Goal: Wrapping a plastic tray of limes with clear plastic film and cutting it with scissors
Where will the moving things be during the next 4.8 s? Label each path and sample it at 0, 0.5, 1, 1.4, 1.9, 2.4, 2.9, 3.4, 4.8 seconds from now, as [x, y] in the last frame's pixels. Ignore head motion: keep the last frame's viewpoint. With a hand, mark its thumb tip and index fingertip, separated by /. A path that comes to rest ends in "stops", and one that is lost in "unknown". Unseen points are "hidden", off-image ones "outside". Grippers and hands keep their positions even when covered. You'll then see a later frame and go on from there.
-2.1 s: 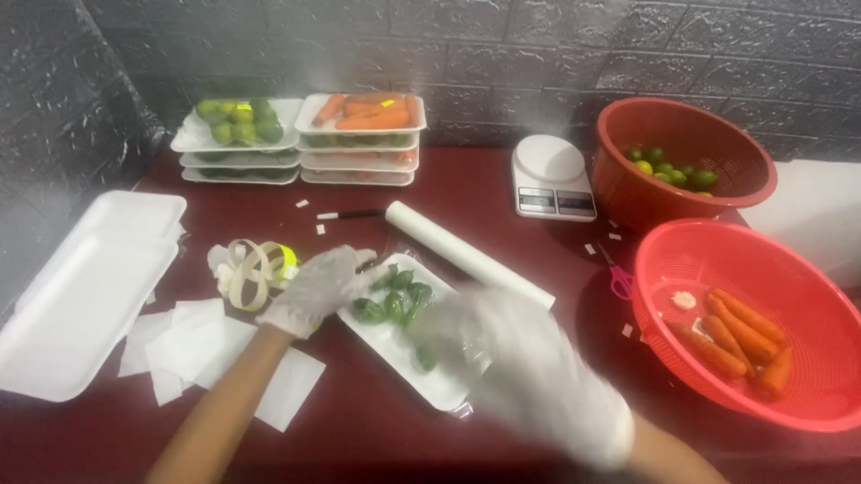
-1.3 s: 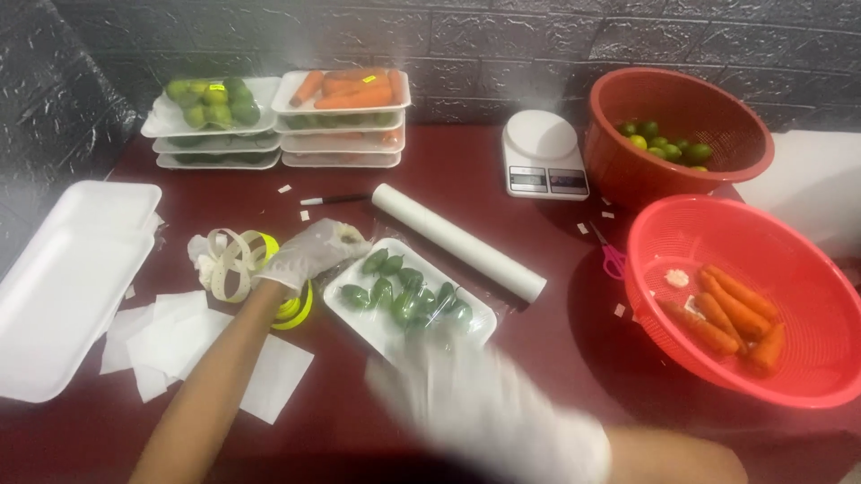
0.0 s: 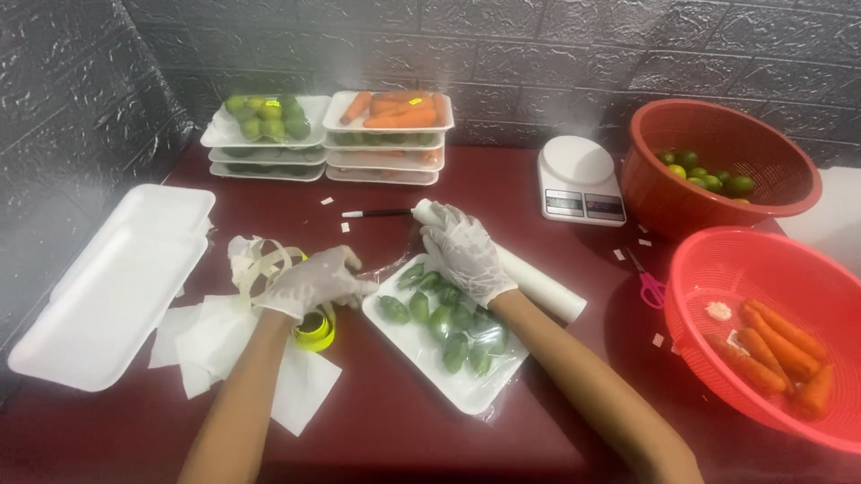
left hand: [383, 289]/[357, 275] [389, 280]/[381, 286] [411, 262]/[382, 249] [401, 256]/[388, 242] [397, 271]/[397, 259] [395, 273]/[393, 268] [382, 273]/[384, 277] [418, 243]/[398, 252] [421, 259]/[403, 241]
right hand: [424, 243]/[427, 235] [424, 243]/[427, 233] [417, 255]/[425, 237] [422, 238]/[427, 211] [420, 245]/[422, 225] [412, 242]/[416, 211] [424, 246]/[427, 237] [422, 252]/[426, 243] [418, 248]/[422, 229]

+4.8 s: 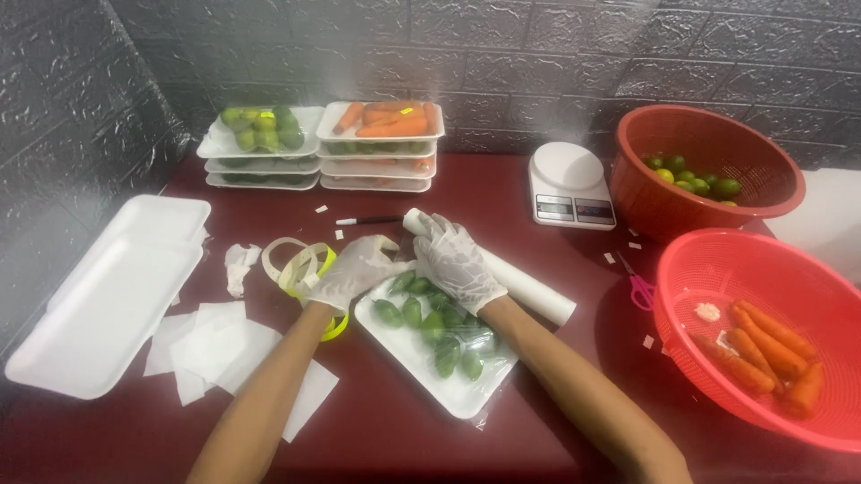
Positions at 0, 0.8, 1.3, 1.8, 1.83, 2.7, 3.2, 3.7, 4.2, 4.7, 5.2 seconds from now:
roll of clear plastic film: [490, 266] [488, 267] [483, 268] [475, 272] [475, 272] [462, 271] [467, 273] [469, 271] [471, 277] [481, 279] [497, 274]
left hand: [414, 267]/[396, 249] [376, 278]/[379, 272] [383, 281]/[383, 277] [384, 283]/[383, 280] [385, 283]/[383, 280] [384, 268]/[383, 270] [406, 274]/[391, 266] [397, 271]/[390, 260] [377, 289]/[373, 287] [400, 283]/[390, 277] [376, 327]/[370, 325]
right hand: [412, 256]/[416, 237] [412, 261]/[411, 245] [403, 267]/[386, 259] [387, 266]/[383, 249] [386, 265]/[383, 249] [388, 271]/[397, 253] [389, 259]/[392, 245] [395, 267]/[398, 249] [394, 271]/[397, 255] [419, 249]/[416, 240] [538, 330]/[534, 331]

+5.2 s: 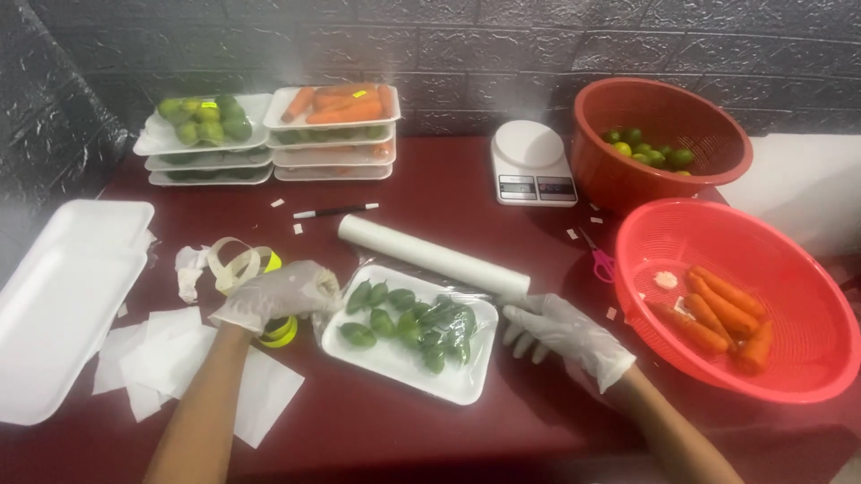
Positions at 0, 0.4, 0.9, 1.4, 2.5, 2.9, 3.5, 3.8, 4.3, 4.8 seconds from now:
white foam tray of green limes: [409, 332] [409, 328] [401, 320] [401, 318] [391, 327] [392, 335] [396, 335] [395, 337] stops
left hand: [339, 318]/[334, 317] [353, 317]/[340, 318] [332, 313]/[332, 307] [418, 320]/[414, 286] [446, 338]/[452, 337] [467, 344]/[462, 353] [474, 362]/[470, 355] [472, 352]/[466, 350] [463, 340]/[453, 351] [473, 352]/[448, 351]
right hand: [502, 309]/[500, 309] [474, 296]/[478, 286] [464, 274]/[462, 280] [463, 274]/[462, 274] [460, 291]/[451, 282] [453, 293]/[454, 290] [448, 305]/[449, 295] [450, 298]/[445, 294] [474, 263]/[434, 277] [460, 285]/[449, 291]

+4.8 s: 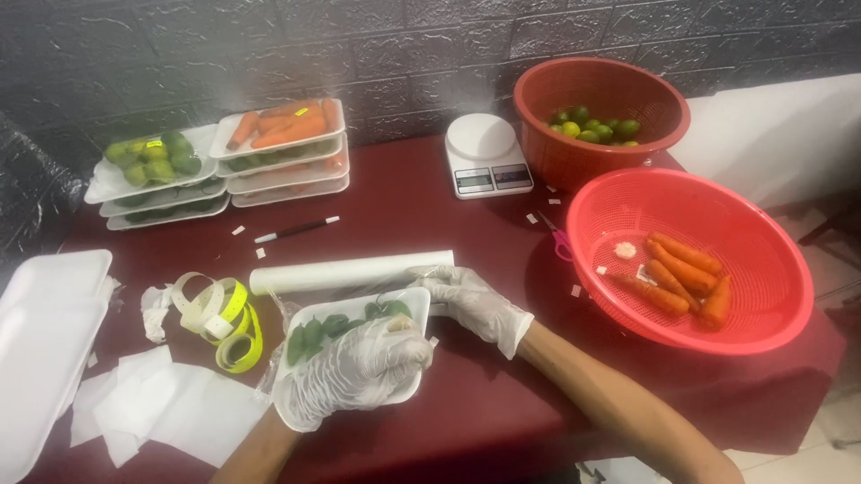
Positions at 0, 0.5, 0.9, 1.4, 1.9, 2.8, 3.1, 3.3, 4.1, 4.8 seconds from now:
left hand: [427, 350]/[400, 353] [427, 368]/[430, 375] [429, 371]/[430, 378] [439, 387]/[437, 395] [440, 380]/[441, 388] [438, 358]/[443, 370] [433, 368]/[456, 362] [425, 331]/[450, 322] [436, 306]/[437, 298] [420, 290]/[433, 290]
right hand: [413, 286]/[405, 294] [406, 357]/[384, 312] [412, 326]/[422, 331] [442, 308]/[435, 316] [434, 283]/[437, 289] [440, 307]/[434, 284] [439, 306]/[431, 285] [431, 311]/[429, 282] [429, 301]/[428, 277] [432, 300]/[431, 276]

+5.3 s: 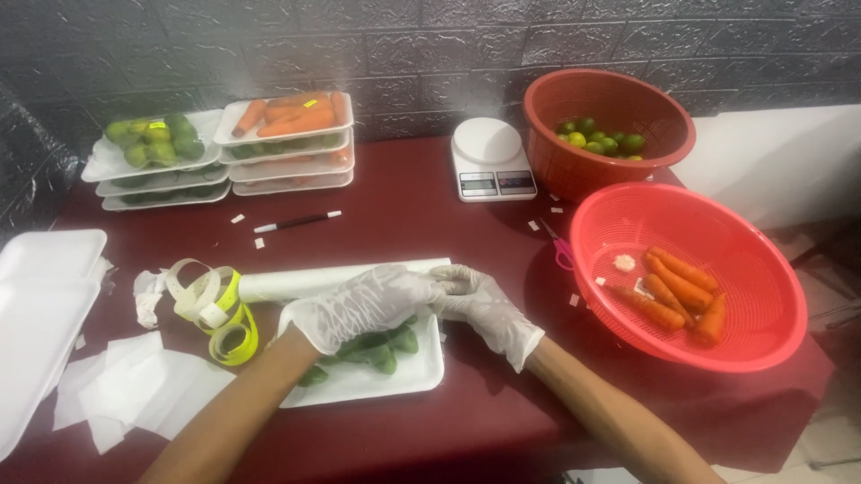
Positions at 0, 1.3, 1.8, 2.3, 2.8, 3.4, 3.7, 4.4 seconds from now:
left hand: [425, 304]/[437, 296] [427, 290]/[431, 276] [430, 281]/[432, 269] [429, 272]/[430, 268] [422, 276]/[426, 269] [422, 292]/[428, 274] [425, 294]/[431, 273] [415, 281]/[418, 263]
right hand: [422, 300]/[426, 279] [416, 304]/[415, 262] [417, 306]/[417, 264] [418, 305]/[425, 258] [420, 308]/[425, 263] [419, 300]/[427, 266] [417, 298]/[427, 271] [416, 304]/[424, 303]

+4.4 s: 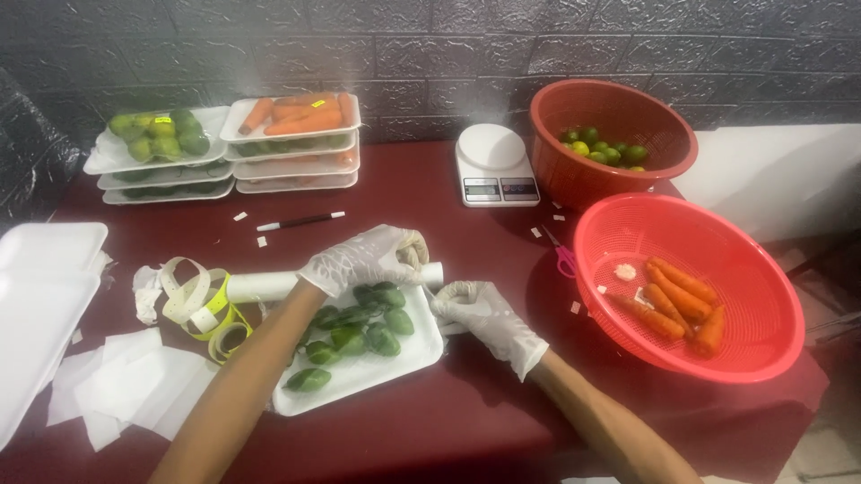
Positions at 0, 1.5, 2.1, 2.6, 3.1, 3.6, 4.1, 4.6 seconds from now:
white foam tray of green limes: [358, 346] [358, 347] [359, 348] [358, 354] [363, 356] [358, 367] [366, 359] [384, 349]
roll of clear plastic film: [335, 282] [323, 286] [321, 287] [329, 290] [338, 287] [346, 275] [344, 262] [346, 274]
left hand: [421, 286]/[424, 267] [428, 289]/[425, 276] [431, 293]/[426, 277] [438, 308]/[436, 296] [402, 277]/[403, 250] [396, 274]/[384, 246] [390, 275]/[384, 236] [341, 282]/[339, 250]
right hand: [421, 309]/[429, 308] [432, 325]/[435, 318] [430, 344]/[443, 336] [434, 340]/[435, 319] [420, 302]/[421, 298] [405, 301]/[404, 305] [425, 295]/[434, 297] [439, 294]/[452, 273]

